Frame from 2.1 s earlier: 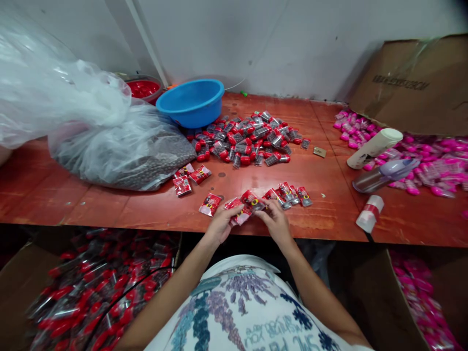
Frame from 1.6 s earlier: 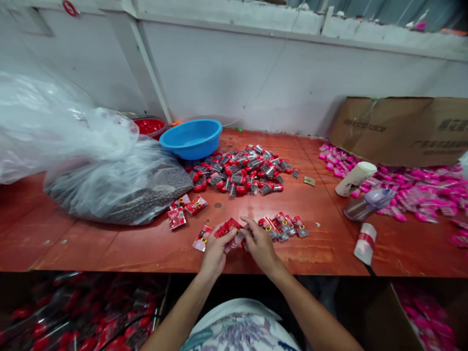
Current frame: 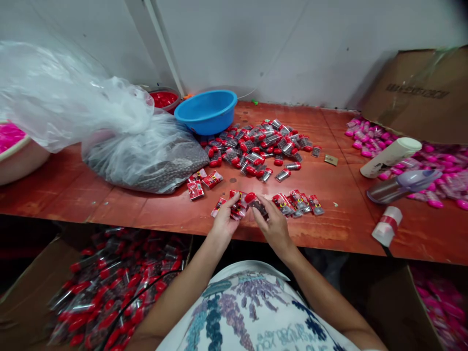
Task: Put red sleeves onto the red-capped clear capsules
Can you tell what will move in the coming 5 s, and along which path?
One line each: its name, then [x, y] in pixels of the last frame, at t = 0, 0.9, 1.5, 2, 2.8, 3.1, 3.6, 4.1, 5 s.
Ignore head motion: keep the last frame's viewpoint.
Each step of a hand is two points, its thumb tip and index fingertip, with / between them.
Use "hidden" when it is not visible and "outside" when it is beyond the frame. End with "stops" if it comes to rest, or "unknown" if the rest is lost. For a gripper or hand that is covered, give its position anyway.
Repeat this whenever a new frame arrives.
stack of red printed sleeves: [237, 205] [235, 198] [236, 197] [238, 201] [243, 205] [242, 205] [251, 208] [249, 208] [239, 203]
left hand: [240, 194]/[236, 194] [251, 201]/[242, 192] [252, 204]/[244, 193] [253, 208]/[248, 199] [256, 210]/[251, 208] [257, 211]/[251, 209] [263, 213]/[260, 211] [258, 206]/[254, 198] [239, 194]/[237, 194]
right hand: [256, 210]/[254, 195] [258, 214]/[255, 200] [258, 215]/[254, 204] [262, 214]/[260, 202] [258, 216]/[259, 202] [257, 219]/[255, 202] [267, 217]/[265, 208] [260, 211]/[257, 199] [278, 176]/[281, 163]

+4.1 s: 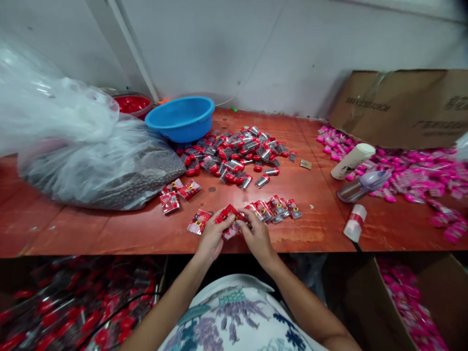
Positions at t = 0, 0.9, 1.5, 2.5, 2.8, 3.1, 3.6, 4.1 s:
stack of red printed sleeves: [228, 219] [218, 215] [219, 215] [217, 210] [217, 210] [219, 211] stops
red-capped clear capsule: [263, 181] [261, 178] [240, 214] [241, 218] [241, 218] [244, 220] [246, 218] [238, 215]
left hand: [237, 217]/[234, 209] [218, 205]/[215, 205] [220, 205]/[219, 204] [232, 211]/[223, 205] [233, 217]/[226, 200] [235, 218]/[230, 205] [237, 214]/[231, 206] [237, 215]/[232, 209]
right hand: [240, 222]/[237, 209] [258, 184]/[260, 171] [239, 220]/[237, 203] [237, 222]/[235, 211] [237, 225]/[239, 215] [239, 224]/[240, 214] [243, 222]/[245, 213] [237, 226]/[239, 209]

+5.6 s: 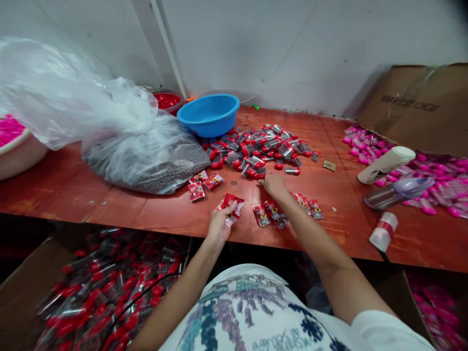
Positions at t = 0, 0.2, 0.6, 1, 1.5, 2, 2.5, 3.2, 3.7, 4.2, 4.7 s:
stack of red printed sleeves: [232, 207] [229, 207] [229, 208] [233, 206] [238, 200] [240, 200] [241, 201] [244, 201] stops
red-capped clear capsule: hidden [265, 178] [258, 186] [254, 209] [258, 210] [261, 213] [261, 213] [261, 212] [261, 212] [262, 213] [255, 209]
left hand: [237, 203]/[233, 203] [236, 202]/[232, 203] [234, 200]/[230, 199] [240, 198]/[235, 198] [251, 202]/[242, 195] [253, 206]/[246, 191] [256, 207]/[248, 195] [259, 212]/[251, 196] [261, 210]/[253, 200] [263, 208]/[253, 203] [255, 204]/[251, 198]
right hand: [261, 180]/[267, 172] [262, 183]/[263, 179] [259, 193]/[258, 182] [254, 216]/[251, 200] [257, 215]/[256, 201] [258, 217]/[257, 208] [258, 219]/[256, 209] [264, 215]/[271, 208] [266, 216]/[270, 207] [262, 218]/[263, 205] [260, 222]/[262, 204]

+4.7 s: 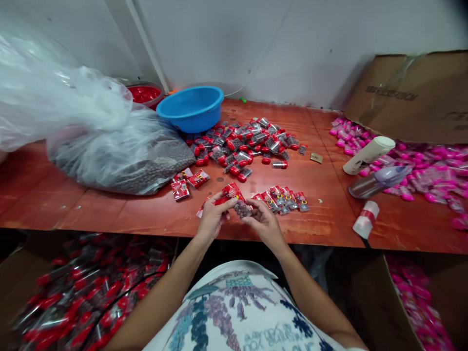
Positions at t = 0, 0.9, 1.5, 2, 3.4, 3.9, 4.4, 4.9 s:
stack of red printed sleeves: [227, 197] [230, 207] [210, 203] [204, 205] [212, 201] stops
red-capped clear capsule: [241, 206] [246, 207] [248, 214] hidden hidden hidden hidden hidden
red-capped clear capsule: [244, 175] [244, 175] [235, 187] [224, 201] [234, 202] stops
left hand: [238, 200]/[234, 194] [239, 205]/[234, 192] [211, 197]/[208, 196] [203, 196]/[199, 194] [215, 197]/[209, 190] [214, 195]/[208, 194] stops
right hand: [243, 219]/[246, 201] [247, 208]/[246, 198] [236, 185]/[235, 186] [224, 208]/[225, 196] [234, 208]/[234, 195] [234, 211]/[233, 197] stops

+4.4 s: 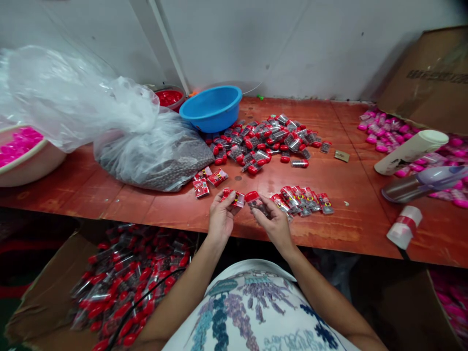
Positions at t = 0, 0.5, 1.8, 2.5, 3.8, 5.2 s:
stack of red printed sleeves: [233, 198] [233, 200] [236, 201] [237, 201] [246, 198] hidden
red-capped clear capsule: [254, 201] [255, 204] [259, 206] [260, 206] [258, 206] [271, 211]
left hand: [236, 194]/[228, 192] [236, 195]/[227, 192] [245, 201]/[235, 188] [248, 201]/[240, 189] [257, 207]/[245, 182] [281, 220]/[260, 193]
right hand: [255, 211]/[255, 196] [254, 212]/[255, 196] [260, 214]/[258, 197] [260, 214]/[259, 198] [260, 213]/[261, 207] [315, 195]/[324, 182]

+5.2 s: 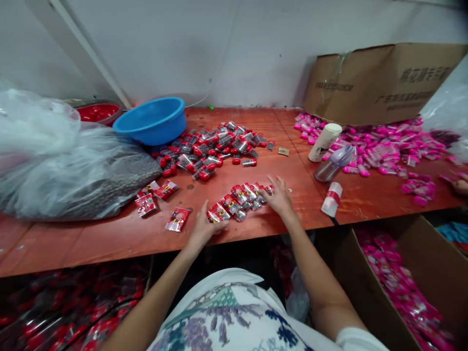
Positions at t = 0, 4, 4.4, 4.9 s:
right hand: [259, 190]/[266, 177] [205, 190]/[199, 187] [224, 137]/[229, 131] [220, 151]/[222, 143]

